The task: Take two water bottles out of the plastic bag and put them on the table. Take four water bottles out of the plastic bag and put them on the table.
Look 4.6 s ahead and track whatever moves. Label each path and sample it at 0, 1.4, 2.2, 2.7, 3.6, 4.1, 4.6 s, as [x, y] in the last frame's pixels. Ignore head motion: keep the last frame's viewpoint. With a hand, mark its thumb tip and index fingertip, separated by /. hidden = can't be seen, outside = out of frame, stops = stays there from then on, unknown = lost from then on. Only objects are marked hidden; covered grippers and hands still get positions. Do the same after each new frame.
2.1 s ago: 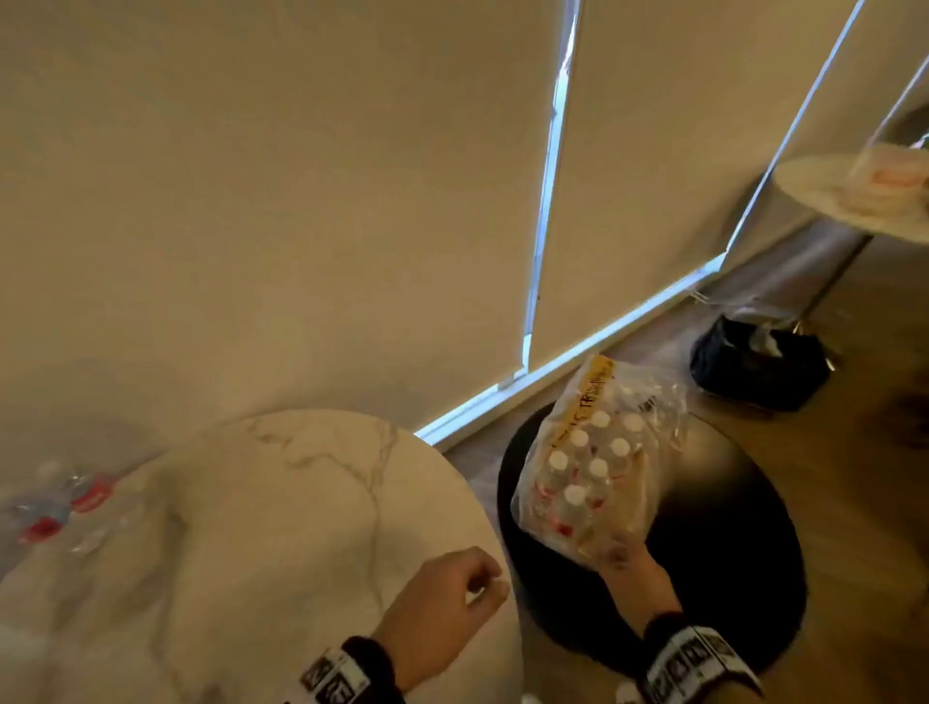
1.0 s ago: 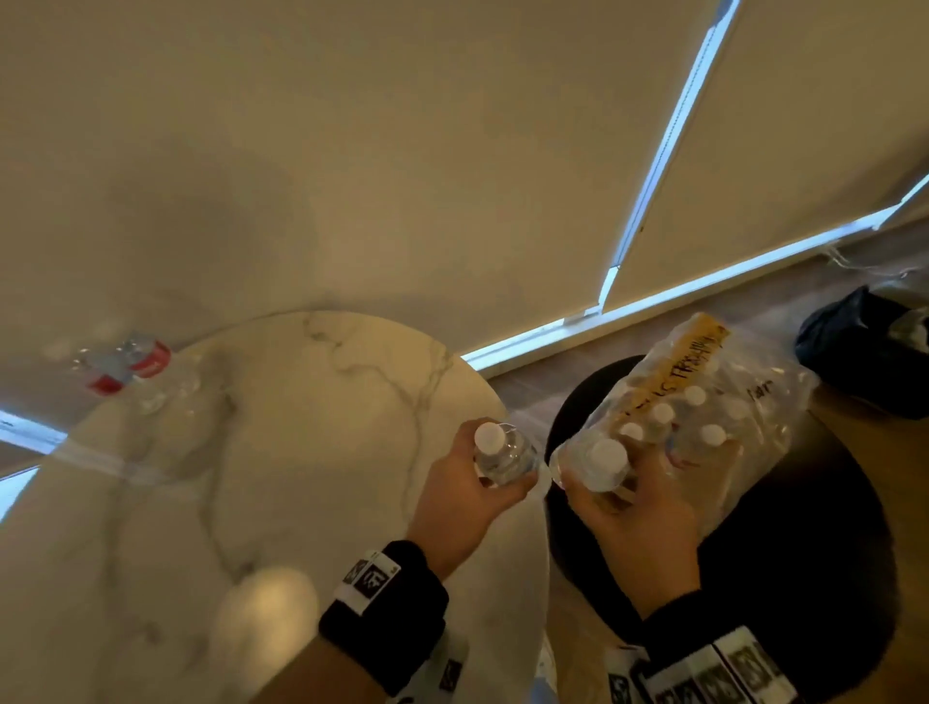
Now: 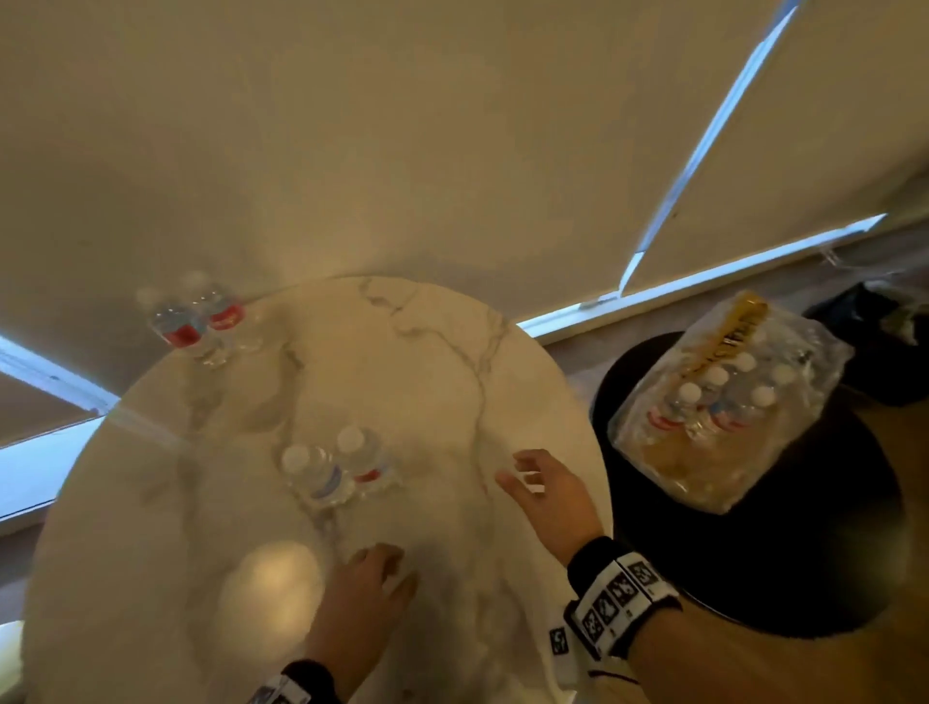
small water bottle: [674, 411] [563, 474] [303, 532] stops
small water bottle: [740, 411] [616, 472] [363, 520] stops
small water bottle: [705, 389] [705, 389] [705, 389] [705, 389] [715, 401] [444, 586] [312, 586]
small water bottle: [769, 383] [769, 383] [769, 383] [769, 383] [758, 413] [498, 567] [369, 584]
left hand: [420, 572]/[409, 552] [596, 491]/[566, 451] [354, 606]/[333, 587] [657, 478]/[645, 476] [744, 422]/[716, 380] [479, 611]/[456, 570] [346, 615]/[321, 593]
right hand: [495, 476]/[510, 461] [597, 498]/[615, 451] [402, 573]/[427, 503] [723, 448]/[724, 450] [734, 420]/[762, 403] [474, 589]/[497, 550] [353, 629]/[379, 548]

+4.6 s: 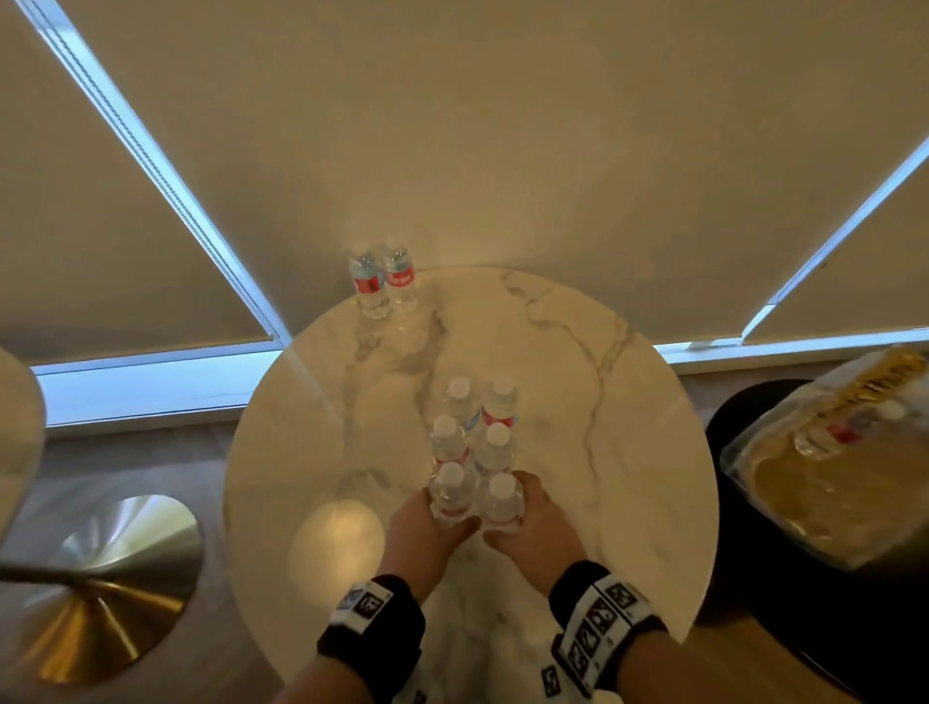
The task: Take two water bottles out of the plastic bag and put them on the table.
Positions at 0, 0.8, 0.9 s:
left hand: [479, 521]/[455, 502] [866, 457]/[834, 451] [868, 451]/[826, 430]
right hand: [483, 534]/[507, 481] [899, 442]/[902, 439] [890, 434]/[879, 431]

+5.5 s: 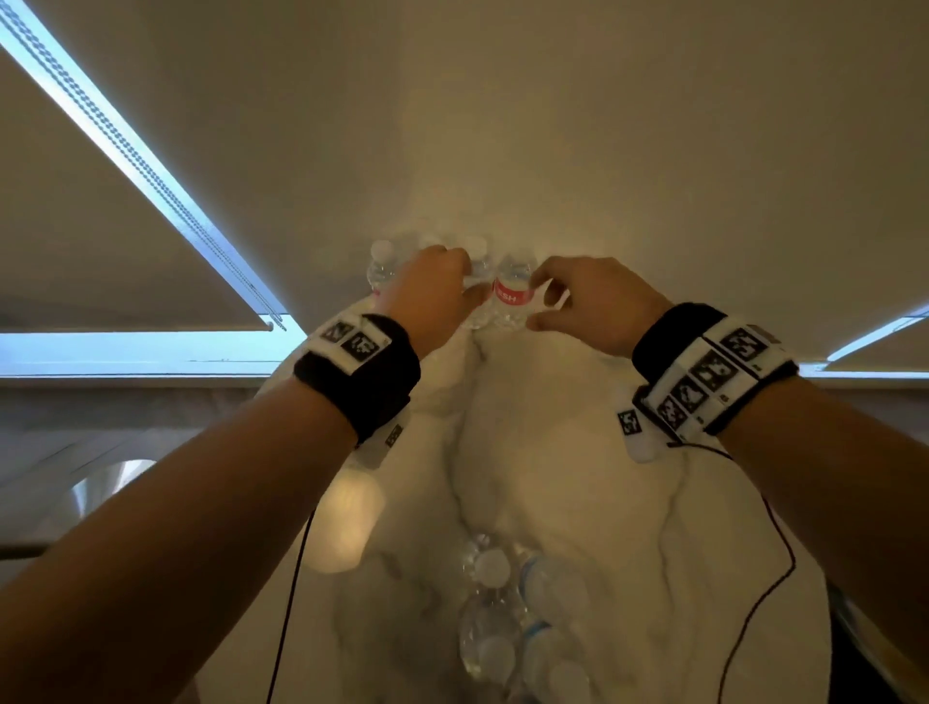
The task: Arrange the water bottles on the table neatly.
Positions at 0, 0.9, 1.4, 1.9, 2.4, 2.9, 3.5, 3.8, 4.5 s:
small water bottle: [489, 566] [424, 403] [389, 329] [385, 328] [383, 315] stops
small water bottle: [553, 586] [504, 420] [432, 326] [429, 323] [433, 310] stops
small water bottle: [489, 643] [489, 643] [489, 643] [489, 643] [489, 643] [498, 622] [495, 357] [474, 335] [474, 321]
small water bottle: [557, 668] [557, 668] [557, 668] [557, 668] [557, 668] [550, 635] [541, 349] [514, 327] [519, 325]
left hand: [488, 284]/[463, 280] [435, 378]/[415, 371] [393, 298]/[381, 290] [391, 312]/[375, 282] [483, 547]/[481, 526] [514, 675]/[523, 618] [510, 333]/[505, 316] [487, 305]/[482, 295] [499, 377]/[490, 342]
right hand: [526, 322]/[532, 286] [504, 412]/[507, 388] [430, 304]/[428, 287] [426, 324]/[430, 273] [521, 654]/[518, 598] [560, 670]/[554, 623] [548, 330]/[539, 312] [524, 306]/[512, 287] [562, 465]/[557, 415]

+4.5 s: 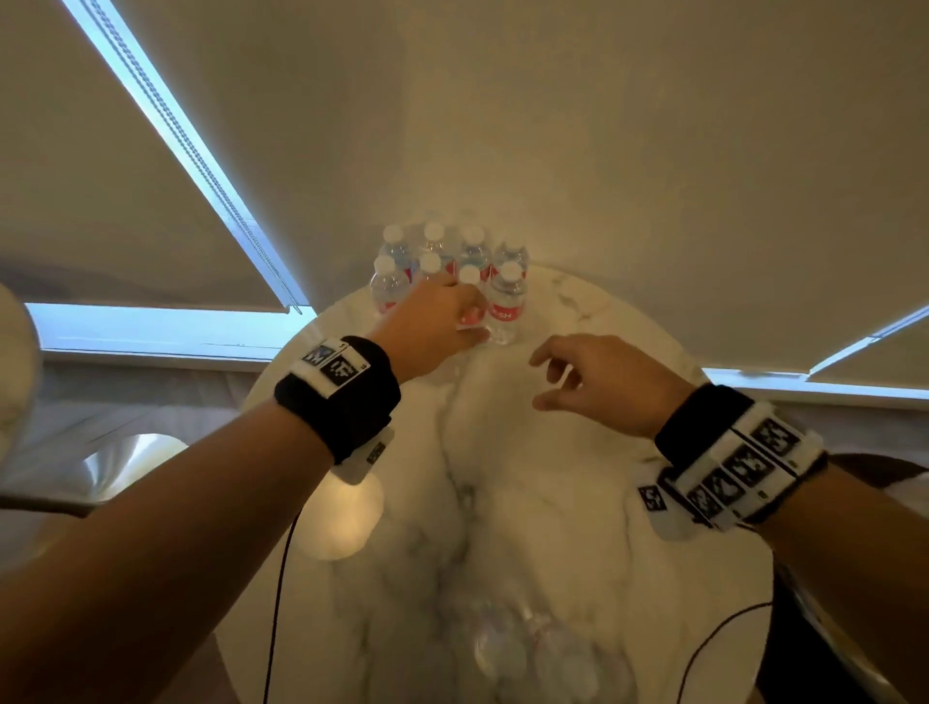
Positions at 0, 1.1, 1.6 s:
small water bottle: [499, 645] [558, 396] [559, 308]
small water bottle: [565, 660] [596, 367] [559, 254]
left hand: [484, 334]/[479, 307] [568, 388]/[572, 365] [569, 287]/[570, 268]
right hand: [530, 401]/[530, 365] [603, 360]/[605, 346] [561, 246]/[555, 238]

